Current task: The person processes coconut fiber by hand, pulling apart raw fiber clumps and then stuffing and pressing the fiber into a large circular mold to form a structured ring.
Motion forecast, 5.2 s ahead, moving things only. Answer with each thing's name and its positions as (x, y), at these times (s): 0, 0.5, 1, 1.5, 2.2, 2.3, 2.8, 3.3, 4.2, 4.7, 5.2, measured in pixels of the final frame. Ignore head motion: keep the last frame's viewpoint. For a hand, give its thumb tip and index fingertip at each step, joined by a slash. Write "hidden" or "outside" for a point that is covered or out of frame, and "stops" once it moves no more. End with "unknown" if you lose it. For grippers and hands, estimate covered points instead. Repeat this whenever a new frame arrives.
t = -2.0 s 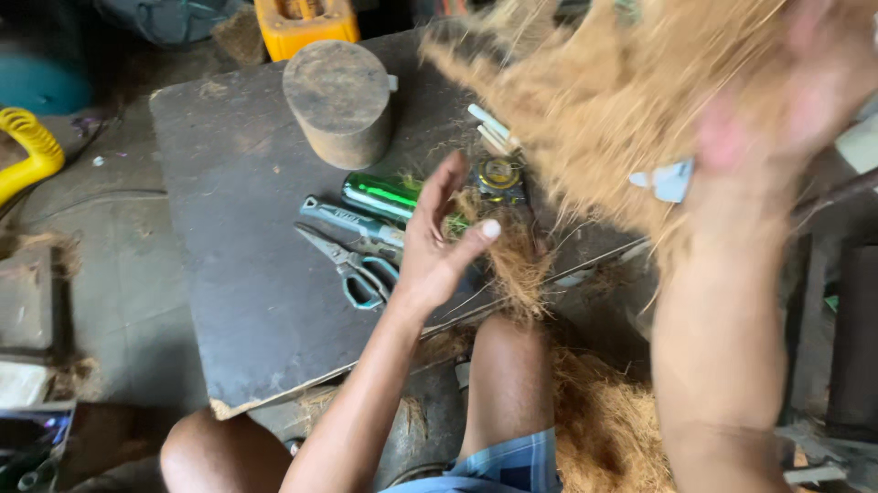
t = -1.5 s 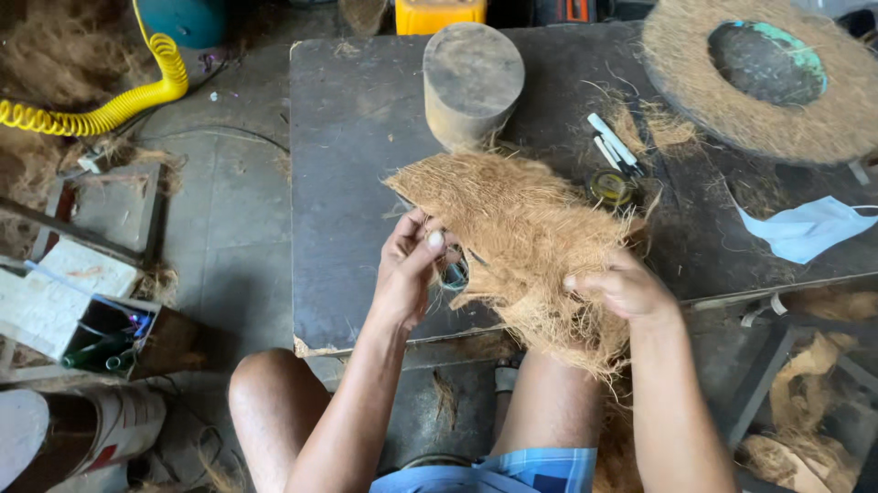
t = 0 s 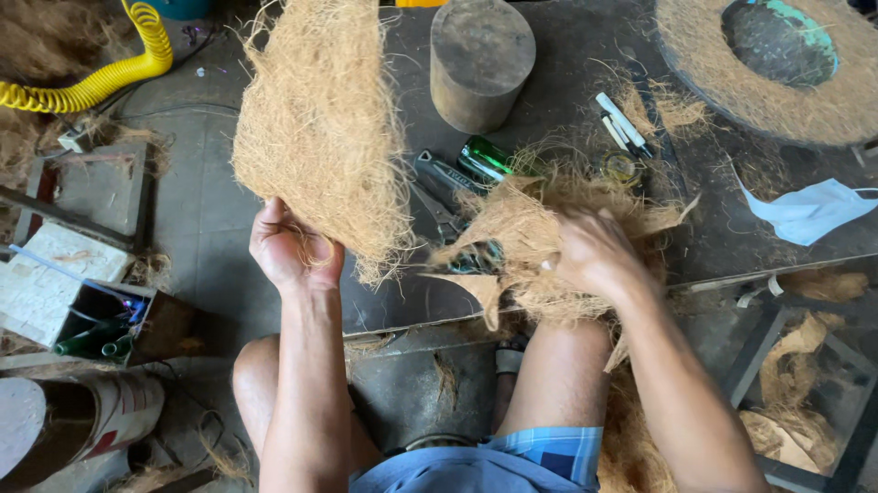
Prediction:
flat coconut fiber sheet: (322, 130) (300, 170) (366, 223) (399, 216) (534, 191) (580, 188) (819, 182) (561, 188) (262, 203) (236, 238) (338, 226)
bundle of coconut fiber offcuts: (542, 253) (749, 162) (691, 200) stops
small coconut fiber scrap: hidden hidden hidden (381, 248) (394, 275) (372, 264) (367, 181) (395, 213) (402, 233) (434, 257) hidden
left hand: (277, 194)/(277, 171) (260, 227)/(259, 201) (318, 257)/(303, 239) (370, 285)/(409, 258) (369, 266)/(369, 260) (343, 255)/(346, 244) (364, 185)/(346, 155) (377, 210)/(400, 139) (231, 259)/(210, 232) (230, 278)/(195, 277) (328, 269)/(313, 251)
right hand: (555, 268)/(548, 228) (854, 92)/(858, 39) (702, 223)/(749, 136) (411, 291)/(416, 233) (607, 222)/(577, 210) (634, 216)/(613, 202) (873, 251)/outside (610, 245)/(613, 225) (400, 246)/(402, 198) (438, 233)/(436, 221) (496, 251)/(491, 201)

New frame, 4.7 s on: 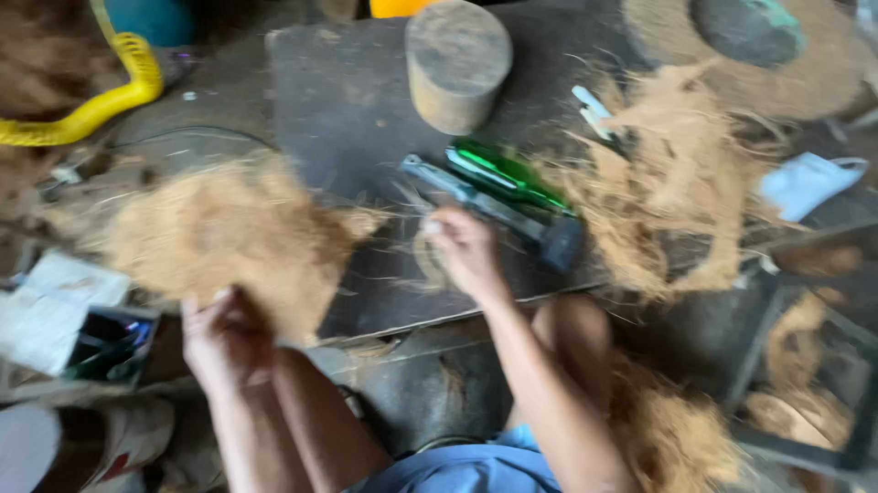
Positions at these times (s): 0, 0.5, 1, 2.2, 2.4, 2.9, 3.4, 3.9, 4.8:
flat coconut fiber sheet: (233, 246) (331, 228) (346, 194) (329, 237) (334, 233) (362, 222) (307, 230) (211, 245) (245, 170)
bundle of coconut fiber offcuts: (672, 178) (672, 178) (679, 179) (417, 258) (412, 248) (424, 237) (379, 246) (299, 251) (331, 175)
left hand: (230, 285)/(196, 286) (324, 270)/(308, 254) (357, 236)/(337, 241) (379, 260)/(374, 242) (369, 256)/(369, 242) (350, 268)/(364, 262) (317, 260)/(344, 245) (230, 283)/(261, 238) (281, 218)/(291, 185)
right hand: (430, 229)/(427, 217) (487, 241)/(478, 193) (705, 188)/(732, 177) (606, 278)/(658, 216) (608, 260)/(608, 234) (414, 266)/(401, 271) (549, 238)/(535, 230) (555, 182)/(543, 188) (709, 164)/(745, 132)

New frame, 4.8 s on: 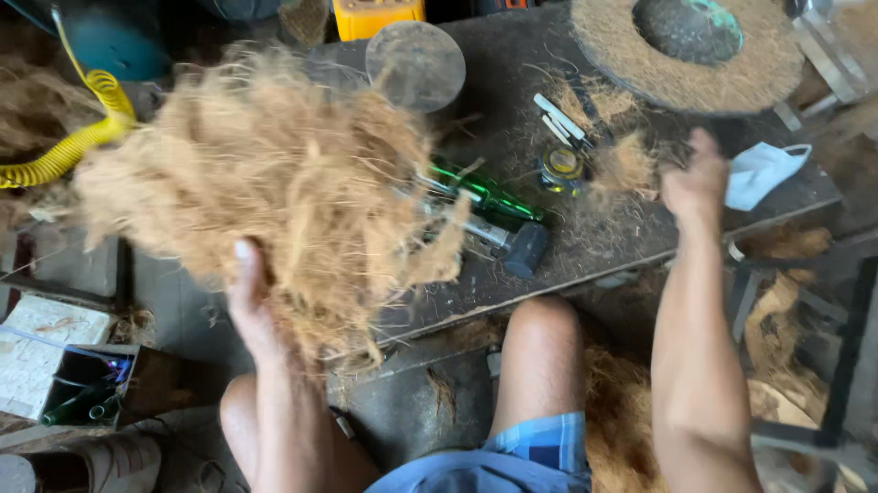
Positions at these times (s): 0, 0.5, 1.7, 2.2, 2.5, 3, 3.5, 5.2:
flat coconut fiber sheet: (206, 199) (542, 196) hidden hidden hidden hidden hidden hidden
bundle of coconut fiber offcuts: (288, 199) (583, 221) (757, 343) (771, 356) (782, 363) (767, 375) stops
green glass bottle: (480, 192) (480, 192) (480, 192) (480, 192) (480, 192) (480, 192) (480, 192) (597, 146)
rubber mallet: (491, 236) (491, 236) (491, 236) (491, 236) (491, 236) (491, 236) (491, 236) (585, 179)
large clump of loose coconut fiber: (620, 418) (620, 418) (620, 418) (620, 418) (620, 418) (620, 418) (694, 415) (624, 337)
left hand: (243, 243)/(255, 210) (554, 209)/(533, 192) (686, 356)/(663, 318) (684, 354)/(668, 324) (687, 348)/(670, 321) (668, 356)/(661, 328) (656, 409)/(705, 356) (624, 180)/(587, 134)
right hand: (667, 164)/(698, 132) (610, 258)/(614, 282) (740, 375)/(743, 370) (801, 389)/(797, 390) (798, 394)/(768, 378) (654, 418)/(661, 395) (707, 442)/(709, 424) (649, 419)/(640, 404)

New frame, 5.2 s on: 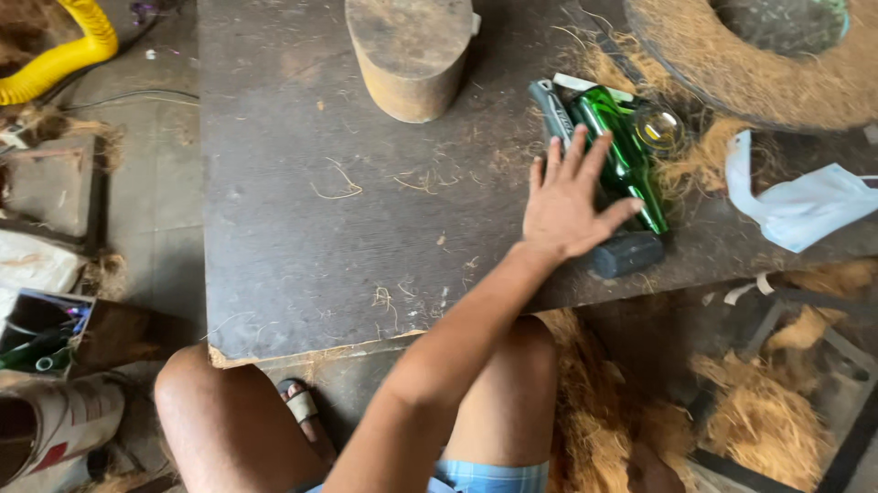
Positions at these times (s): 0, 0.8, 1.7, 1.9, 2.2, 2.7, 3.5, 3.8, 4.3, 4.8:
round hat-shaped mold: (775, 30) (775, 30) (613, 170) (408, 341) (345, 422) (318, 435) stops
green glass bottle: (617, 148) (634, 176) stops
large clump of loose coconut fiber: (597, 425) outside (585, 479) outside (606, 477) outside outside outside outside outside
left hand: (641, 199)/(607, 131) (675, 412)/(702, 382) (402, 225)/(405, 195) (144, 441)/(195, 365) (163, 489)/(180, 453) outside/(445, 423) outside outside/(629, 479) (632, 482)/(613, 440) (630, 489)/(628, 460)
right hand: (626, 456)/(619, 436) (667, 477)/(673, 463) (616, 471)/(615, 461) (615, 470)/(621, 452) (636, 451)/(633, 430) (694, 477)/(713, 457) (730, 492)/(725, 486) outside outside/(744, 455) outside

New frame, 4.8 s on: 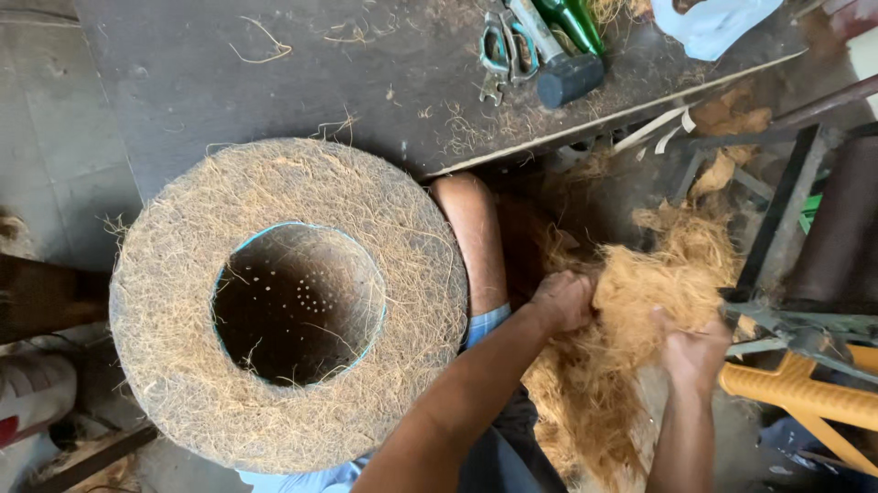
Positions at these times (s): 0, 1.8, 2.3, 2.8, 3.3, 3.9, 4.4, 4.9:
large clump of loose coconut fiber: (638, 322) (721, 346) (714, 240) (504, 41) (261, 14) (318, 30) (336, 32) (330, 31)
left hand: (593, 314)/(588, 294) (624, 301)/(623, 293) (612, 307)/(606, 277) (176, 206)/(154, 132) (366, 207)/(309, 160) (143, 27)/outside (382, 123)/(382, 23) (361, 101)/(382, 30)

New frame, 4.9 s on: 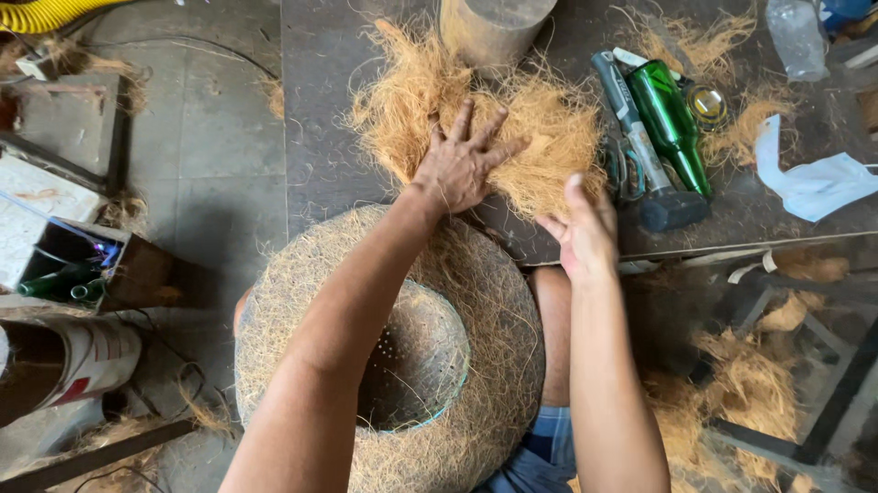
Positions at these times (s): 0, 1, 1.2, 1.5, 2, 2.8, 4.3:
small tuft of coconut fiber: hidden (604, 426) (608, 489) (449, 390) (399, 396) (392, 376) (394, 350)
left hand: (487, 191)/(524, 141) (488, 156)/(511, 108) (510, 156)/(505, 94) (481, 203)/(490, 114) (372, 363)/(375, 376) (357, 377)/(342, 370) (365, 350)/(343, 339)
right hand: (571, 180)/(578, 178) (641, 475)/(646, 430) (593, 470)/(587, 412) (476, 389)/(484, 346) (420, 342)/(420, 353) (445, 308)/(445, 309) (434, 328)/(439, 298)

